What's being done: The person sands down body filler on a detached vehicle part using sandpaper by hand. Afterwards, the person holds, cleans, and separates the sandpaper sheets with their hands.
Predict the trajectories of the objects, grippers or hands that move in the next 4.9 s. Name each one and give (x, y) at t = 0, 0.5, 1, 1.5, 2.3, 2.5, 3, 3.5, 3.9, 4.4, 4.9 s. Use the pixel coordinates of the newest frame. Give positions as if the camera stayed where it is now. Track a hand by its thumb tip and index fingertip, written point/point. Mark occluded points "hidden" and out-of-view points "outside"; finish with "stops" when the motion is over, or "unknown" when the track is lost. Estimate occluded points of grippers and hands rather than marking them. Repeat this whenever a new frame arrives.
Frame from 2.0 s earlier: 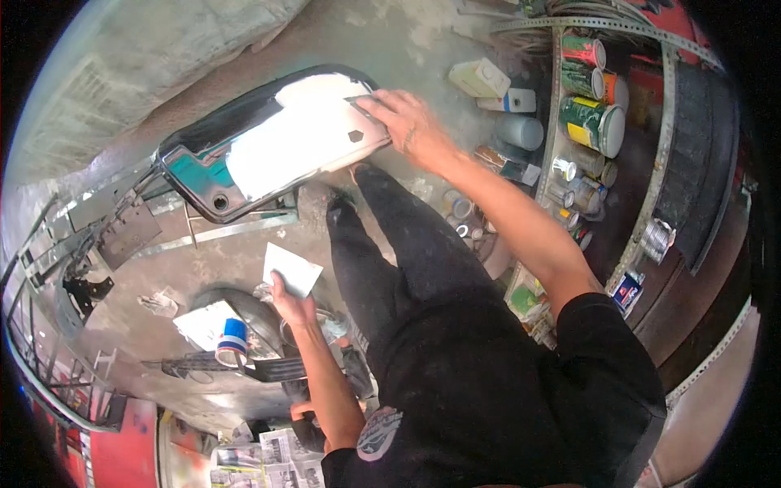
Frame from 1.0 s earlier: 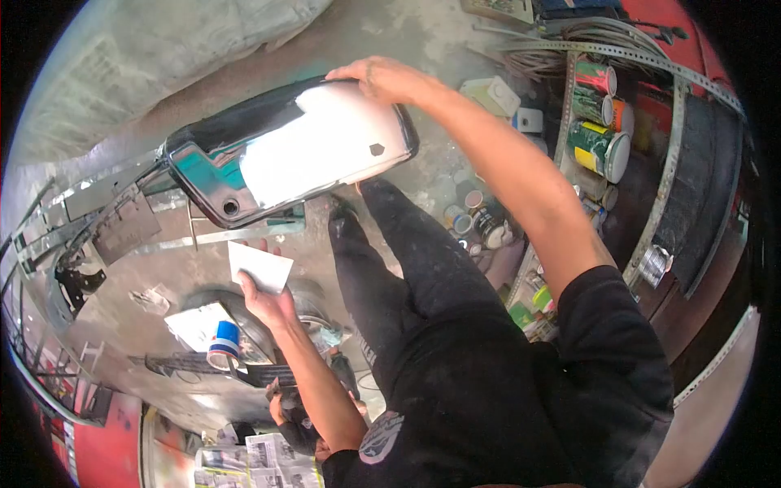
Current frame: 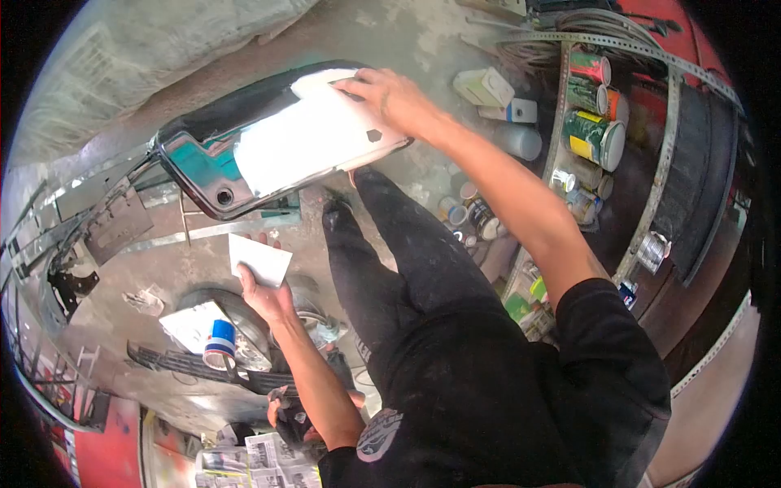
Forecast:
pale grey square spreader sheet: (260, 260) (261, 266) (262, 270) (272, 271) (360, 240) (328, 239) (326, 254) (327, 240) (368, 214) (318, 250) (305, 266)
grey rectangular spreader sheet: (350, 88) (365, 120) (380, 143) (394, 165) (415, 217) (428, 164) (386, 92) (419, 153) (417, 210) (422, 152) (407, 146)
left hand: (238, 263)/(239, 239) (240, 269)/(239, 245) (242, 274)/(242, 249) (251, 274)/(251, 250) (335, 235)/(339, 211) (300, 239)/(302, 216) (300, 253)/(302, 237) (302, 239)/(305, 221) (346, 207)/(347, 187) (291, 254)/(291, 231) (277, 272)/(278, 250)
right hand: (365, 96)/(339, 82) (374, 137)/(351, 115) (382, 166)/(360, 141) (401, 178)/(371, 162) (430, 235)/(406, 223) (442, 177)/(423, 155) (401, 103)/(380, 88) (425, 171)/(403, 151) (438, 222)/(419, 205) (430, 141)/(425, 135) (416, 130)/(420, 112)

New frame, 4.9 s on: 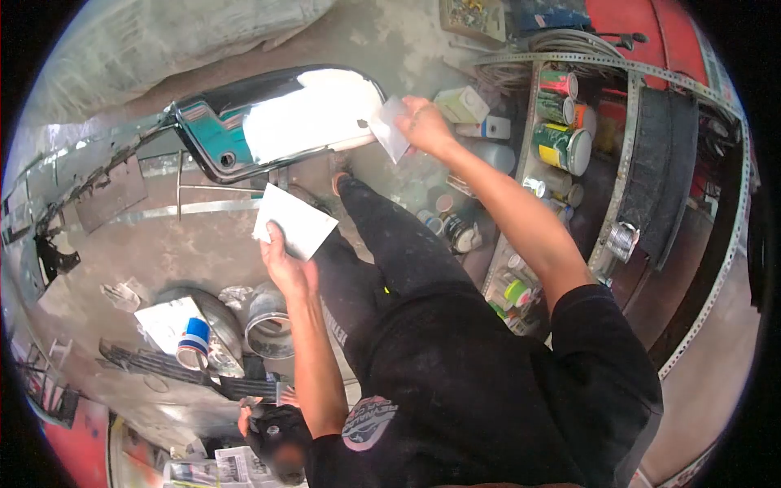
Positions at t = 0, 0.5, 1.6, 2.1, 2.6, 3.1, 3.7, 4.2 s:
pale grey square spreader sheet: (294, 221) (282, 236) (343, 189) (338, 208) (355, 193) (354, 206) (315, 226) (294, 238)
grey rectangular spreader sheet: (390, 128) (361, 122) (412, 165) (425, 200) (437, 172) (400, 125) (383, 126) (360, 136)
left hand: (269, 222)/(272, 206) (258, 239)/(260, 221) (324, 180)/(328, 167) (333, 198)/(327, 178) (352, 178)/(346, 166) (340, 197)/(339, 185) (295, 219)/(297, 205) (270, 236)/(274, 219)
right hand: (399, 113)/(402, 103) (379, 122)/(368, 114) (440, 180)/(434, 164) (438, 218)/(436, 198) (445, 173)/(442, 154) (412, 119)/(413, 98) (390, 112)/(395, 85) (375, 126)/(350, 113)

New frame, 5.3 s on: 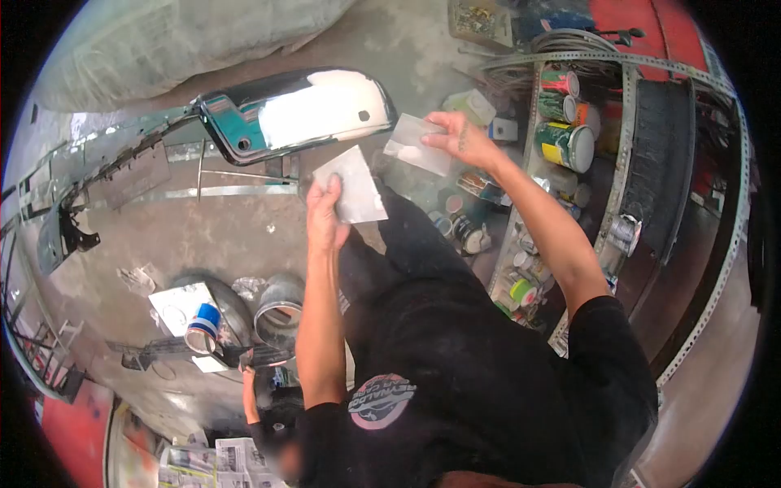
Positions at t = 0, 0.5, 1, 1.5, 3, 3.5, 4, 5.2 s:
pale grey square spreader sheet: (351, 187) (331, 202) (317, 205) (303, 235) (328, 362) (344, 389) (321, 419) (420, 421)
grey rectangular spreader sheet: (419, 144) (386, 118) (368, 116) (336, 205) (435, 333) (462, 452) (457, 452) (397, 433)
left hand: (337, 173)/(342, 159) (314, 192)/(319, 181) (297, 199)/(306, 186) (265, 218)/(298, 199) (295, 391)/(306, 357) (338, 382)/(368, 382) (330, 411)/(361, 407) (389, 446)/(391, 418)
right hand: (424, 138)/(420, 131) (390, 110)/(392, 96) (388, 117)/(381, 110) (367, 228)/(330, 227) (453, 307)/(412, 353) (476, 428)/(462, 468) (474, 428)/(459, 467) (415, 450)/(337, 442)

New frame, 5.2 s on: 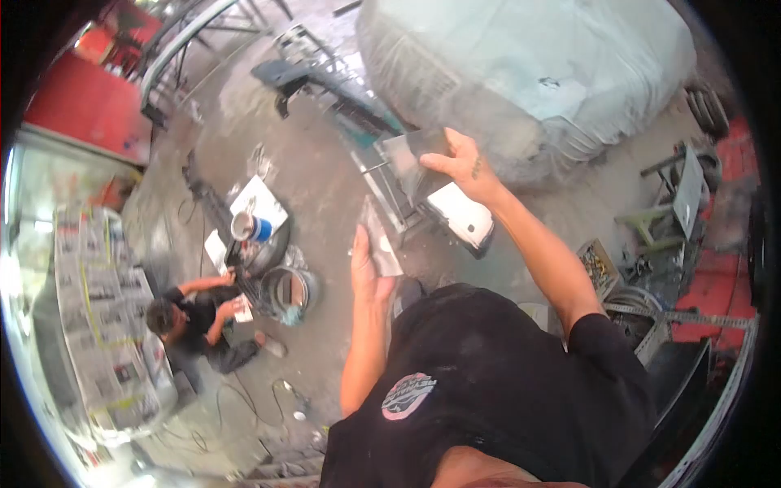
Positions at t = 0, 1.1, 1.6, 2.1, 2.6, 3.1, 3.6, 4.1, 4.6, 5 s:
pale grey square spreader sheet: (379, 239) (400, 224) (420, 218) (397, 192) (416, 208) (417, 212) (418, 226) (380, 210) (376, 233) (375, 241)
grey rectangular spreader sheet: (419, 162) (459, 187) (458, 202) (448, 219) (459, 198) (459, 203) (462, 202) (472, 228) (483, 237) (459, 233)
left hand: (363, 220)/(384, 211) (381, 212)/(387, 200) (416, 206)/(410, 198) (394, 179)/(385, 167) (410, 192)/(403, 184) (417, 200)/(410, 190) (418, 211)/(408, 203) (371, 198)/(369, 193) (360, 223)/(363, 220) (359, 230)/(363, 227)
right hand: (425, 155)/(418, 140) (470, 189)/(455, 181) (463, 211)/(452, 194) (454, 224)/(446, 224) (469, 209)/(457, 192) (466, 213)/(454, 200) (475, 209)/(457, 198) (477, 226)/(471, 212) (487, 228)/(490, 221) (462, 224)/(463, 220)

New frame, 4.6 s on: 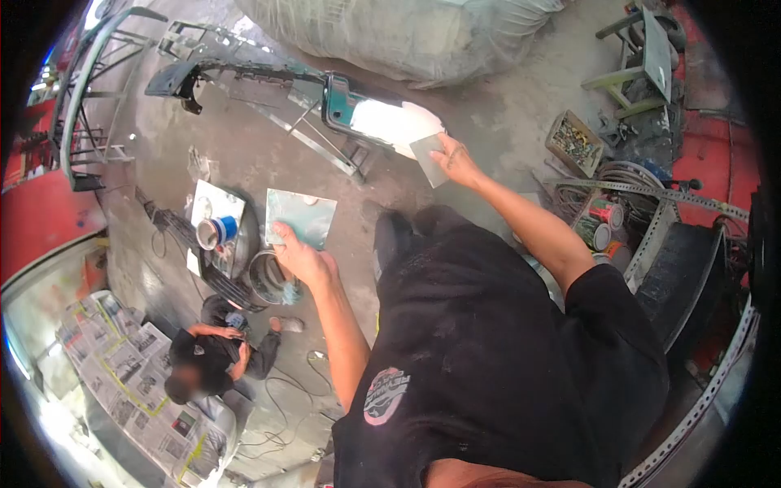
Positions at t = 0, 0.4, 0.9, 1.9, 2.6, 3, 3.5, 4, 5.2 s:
pale grey square spreader sheet: (299, 220) (307, 222) (291, 230) (280, 232) (268, 202) (283, 215) (297, 234) (267, 224) (231, 214)
grey rectangular spreader sheet: (432, 160) (405, 162) (398, 155) (360, 141) (341, 160) (346, 147) (352, 166) (353, 163) (272, 221)
left hand: (275, 221)/(281, 210) (283, 221)/(289, 212) (271, 226)/(276, 220) (260, 229)/(267, 224) (241, 211)/(247, 192) (249, 220)/(253, 196) (254, 238)/(263, 202) (227, 251)/(232, 213) (215, 250)/(224, 204)
right hand: (433, 149)/(434, 139) (403, 151)/(404, 146) (399, 148)/(406, 142) (363, 132)/(368, 127) (371, 164)/(349, 156) (364, 149)/(351, 124) (387, 183)/(354, 176) (388, 163)/(365, 134) (319, 244)/(283, 238)

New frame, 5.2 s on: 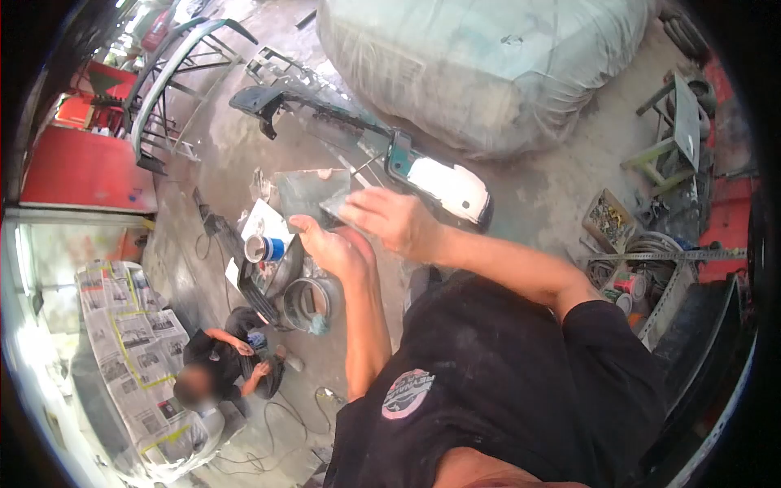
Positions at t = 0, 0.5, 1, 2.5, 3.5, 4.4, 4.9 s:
pale grey square spreader sheet: (311, 198) (320, 203) (330, 215) (373, 216) (524, 204) (477, 205) (426, 215)
grey rectangular spreader sheet: (344, 205) (365, 214) (369, 195) (443, 181) (544, 164) (559, 193) (442, 175)
left hand: (291, 218)/(306, 190) (291, 214)/(305, 189) (304, 214)/(313, 200) (347, 214)/(360, 204) (522, 197)/(519, 196) (474, 186)/(481, 182) (432, 181)/(446, 177)
right hand: (372, 233)/(349, 217) (381, 228)/(360, 217) (387, 211)/(369, 205) (453, 182)/(455, 168) (550, 179)/(552, 161) (567, 202)/(566, 192) (457, 218)/(450, 181)

